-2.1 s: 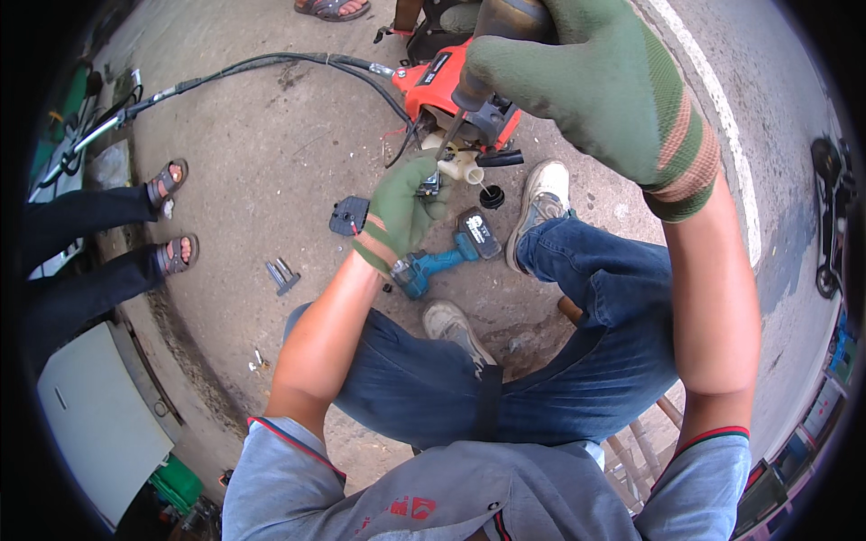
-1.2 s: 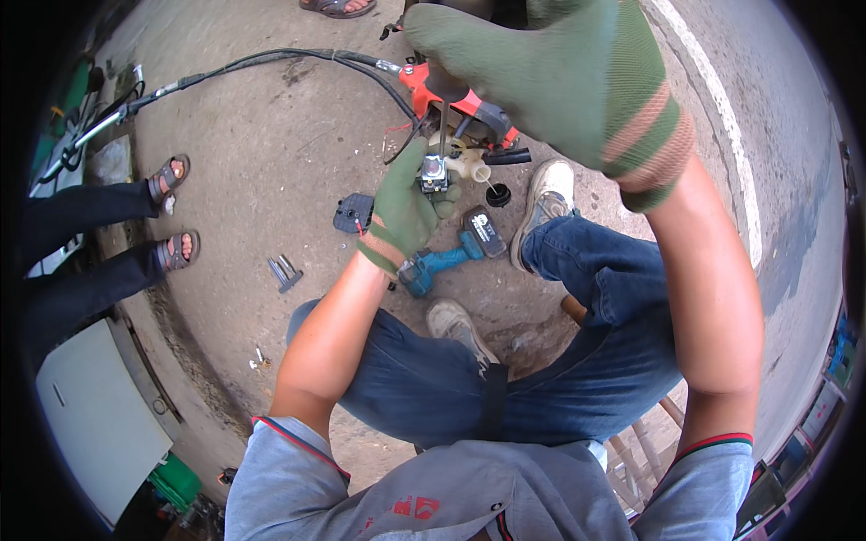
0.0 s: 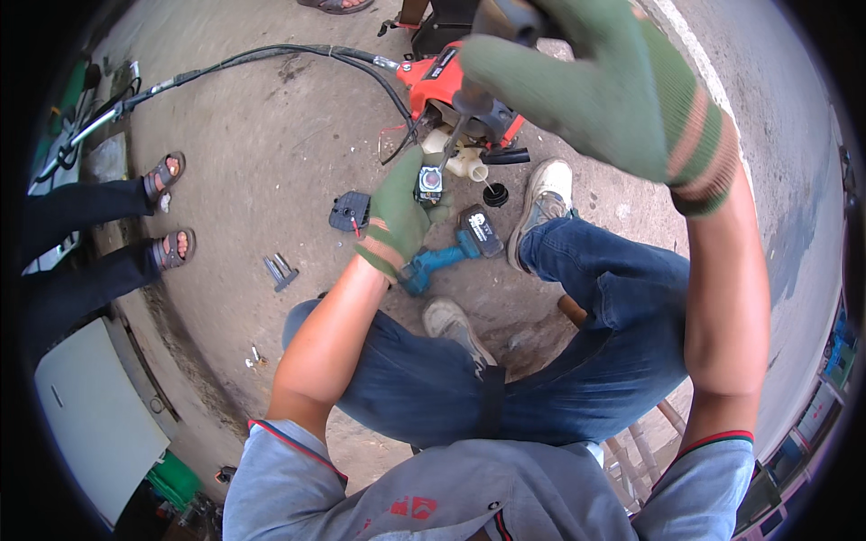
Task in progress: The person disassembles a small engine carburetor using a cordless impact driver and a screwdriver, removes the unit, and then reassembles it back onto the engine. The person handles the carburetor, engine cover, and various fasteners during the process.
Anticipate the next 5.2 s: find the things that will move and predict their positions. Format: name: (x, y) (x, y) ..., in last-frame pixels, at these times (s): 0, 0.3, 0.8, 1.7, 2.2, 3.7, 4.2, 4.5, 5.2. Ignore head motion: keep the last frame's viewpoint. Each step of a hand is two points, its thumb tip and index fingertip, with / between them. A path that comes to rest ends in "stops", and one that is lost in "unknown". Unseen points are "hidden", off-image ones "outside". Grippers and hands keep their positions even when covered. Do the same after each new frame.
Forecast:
long screwdriver with brown handle: (472, 100) (521, 151) (538, 171) (547, 176) (518, 204) (507, 192) (532, 190) (529, 198) (509, 214)
small metal carburetor: (429, 184) (434, 190) (436, 190) (447, 199) (432, 192) (418, 191) (406, 184) (418, 183) (433, 191)
left hand: (412, 151)/(436, 159) (424, 159)/(446, 167) (428, 161)/(448, 171) (433, 169)/(449, 174) (417, 153)/(436, 174) (402, 150)/(425, 171) (386, 146)/(417, 164) (398, 142)/(429, 164) (413, 150)/(434, 172)
right hand: (477, 64)/(474, 6) (559, 105)/(559, 81) (594, 175)/(588, 150) (586, 172)/(572, 178) (604, 236)/(551, 190) (603, 207)/(531, 175) (593, 211)/(537, 172) (592, 224)/(535, 179) (601, 230)/(526, 186)

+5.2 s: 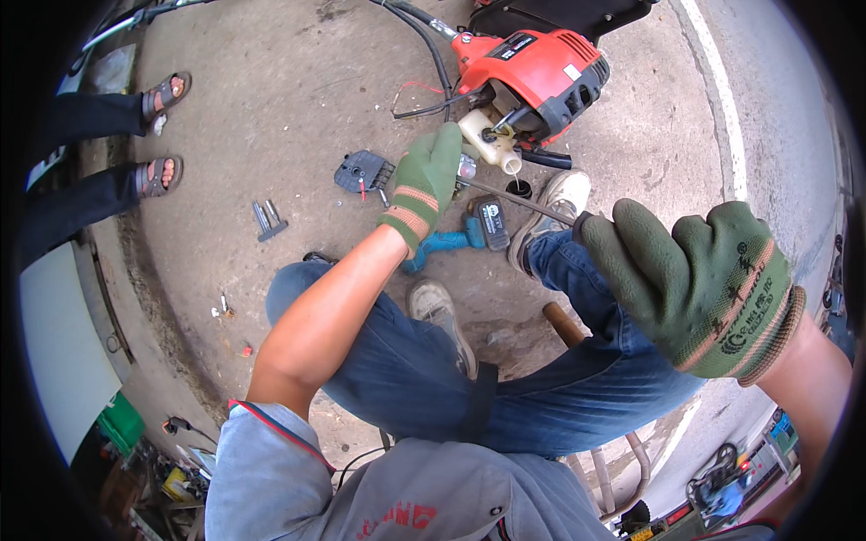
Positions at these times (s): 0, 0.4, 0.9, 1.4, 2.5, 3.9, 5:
long screwdriver with brown handle: (576, 225) (583, 217) (601, 207) (600, 202) (595, 208) (584, 213) (650, 240)
small metal carburetor: (464, 170) (462, 168) (456, 167) (460, 172) (458, 173) (464, 163) (423, 156)
left hand: (456, 123)/(469, 151) (451, 125)/(464, 149) (446, 118)/(468, 149) (452, 119)/(467, 150) (455, 119)/(467, 146) (455, 113)/(472, 144) (433, 125)/(447, 133)
right hand: (654, 264)/(608, 203) (642, 263)/(601, 210) (655, 254)/(622, 191) (653, 240)/(616, 185) (657, 245)/(621, 189) (662, 264)/(630, 185) (659, 264)/(662, 254)

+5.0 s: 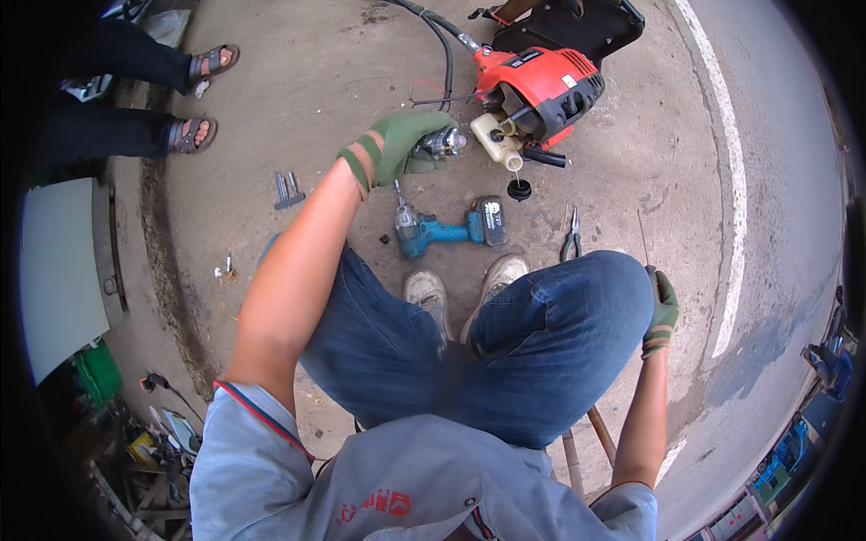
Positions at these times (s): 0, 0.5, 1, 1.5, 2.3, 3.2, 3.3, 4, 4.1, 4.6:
long screwdriver with brown handle: (645, 254) (628, 229) (609, 204) (589, 181) stops
small metal carburetor: (444, 142) (446, 147) (472, 148) (477, 164) (488, 145) stops
left hand: (456, 116)/(467, 126) (456, 121)/(458, 123) (461, 155)/(469, 120) (477, 173)/(477, 134) (480, 140)/(481, 127) (480, 141)/(479, 123) (480, 141)/(479, 123) (484, 145)/(481, 128) (486, 146)/(482, 128) (491, 154)/(488, 133)
right hand: (654, 281)/(658, 274) (569, 306)/(581, 303) (565, 304)/(579, 299) (597, 270)/(613, 258) (510, 154)/(510, 142) (511, 162)/(512, 158) (511, 163)/(512, 158) (511, 167)/(513, 161) (510, 166)/(513, 160) (509, 169)/(518, 172)

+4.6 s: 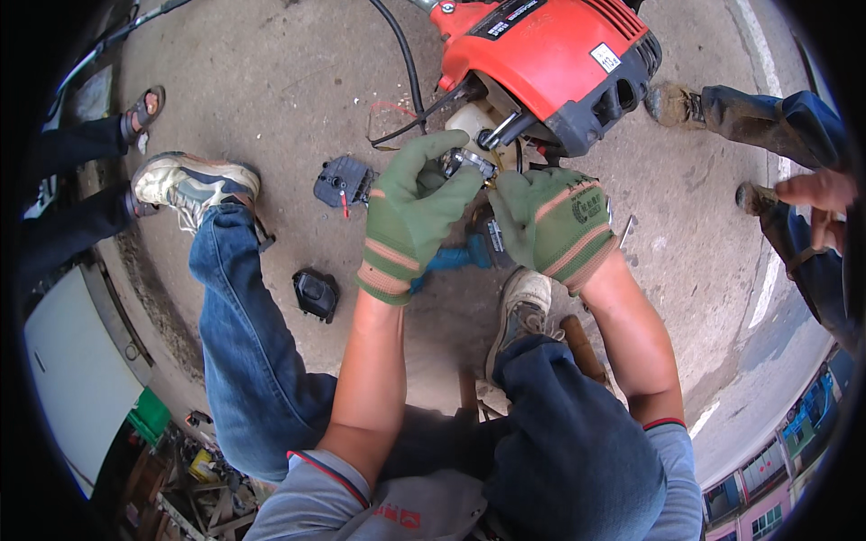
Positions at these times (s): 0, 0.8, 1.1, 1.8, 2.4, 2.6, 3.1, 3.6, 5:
left hand: (469, 180)/(462, 142) (441, 170)/(440, 134) (446, 173)/(442, 135) (455, 176)/(449, 135) (455, 176)/(454, 137) (465, 169)/(453, 128) (464, 173)/(455, 128) (461, 180)/(454, 133) (470, 157)/(458, 126)
right hand: (501, 198)/(515, 200) (524, 186)/(507, 155) (509, 187)/(499, 163) (506, 190)/(501, 168) (523, 198)/(518, 162) (566, 156)/(542, 102) (541, 147)/(502, 114) (537, 147)/(504, 122) (520, 135)/(507, 115)

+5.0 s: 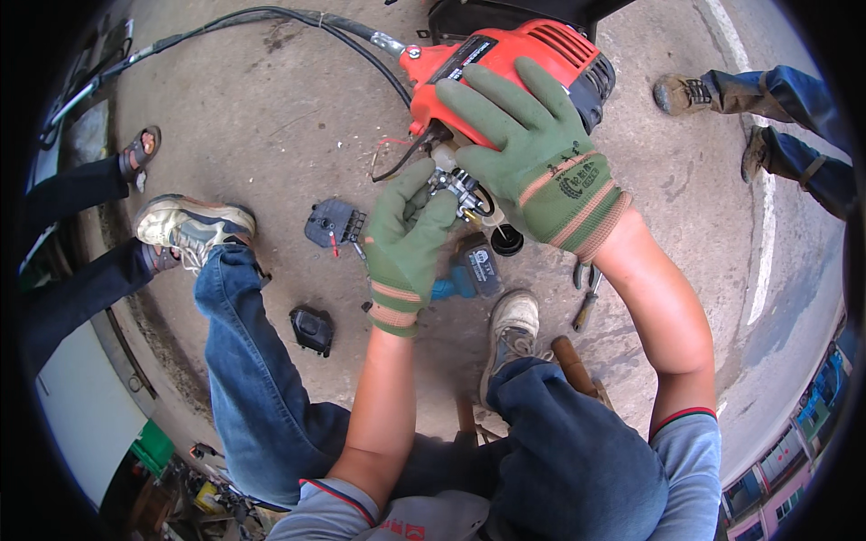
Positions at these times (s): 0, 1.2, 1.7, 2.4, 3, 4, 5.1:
small metal carburetor: (457, 188) (465, 173) (470, 166) stops
round black fuel cap: (507, 241) (507, 241) (507, 241) (507, 241) (497, 223) (495, 212) (490, 211)
left hand: (443, 195)/(431, 166) (480, 202)/(454, 147) (473, 204)/(445, 155) (291, 232)/(279, 209) (484, 249)/(476, 229) (484, 222)/(490, 230) (460, 207)/(494, 210)
right hand: (485, 171)/(473, 153) (504, 176)/(456, 140) (526, 153)/(460, 110) (525, 283)/(554, 222) (507, 235)/(514, 220) (510, 221)/(507, 216) (512, 263)/(510, 266)

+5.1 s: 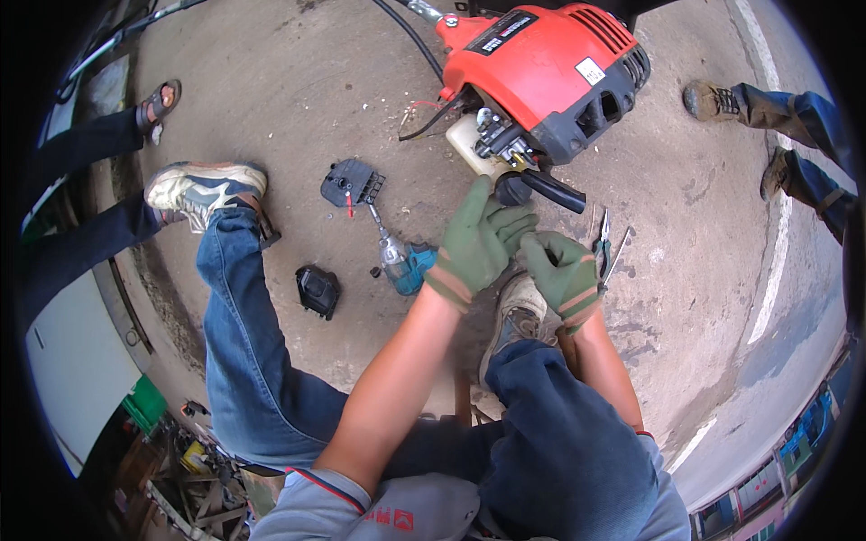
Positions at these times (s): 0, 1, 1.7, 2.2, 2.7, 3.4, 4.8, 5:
black air filter housing with red lever: (352, 184) (352, 184) (352, 184) (362, 170) (370, 171) (428, 194) (520, 167) (518, 165)
left hand: (480, 182)/(514, 190) (252, 197)/(220, 188) (376, 162)/(315, 181) (355, 178)/(351, 179) (353, 177)/(346, 177) (448, 242)/(379, 176) (481, 198)/(415, 117) (480, 196)/(414, 113)
right hand: (528, 246)/(525, 248) (588, 307)/(585, 299) (600, 333)/(602, 328) (588, 296)/(588, 288) (424, 229)/(427, 217) (458, 196)/(420, 182) (502, 203)/(468, 191) (500, 204)/(466, 189)

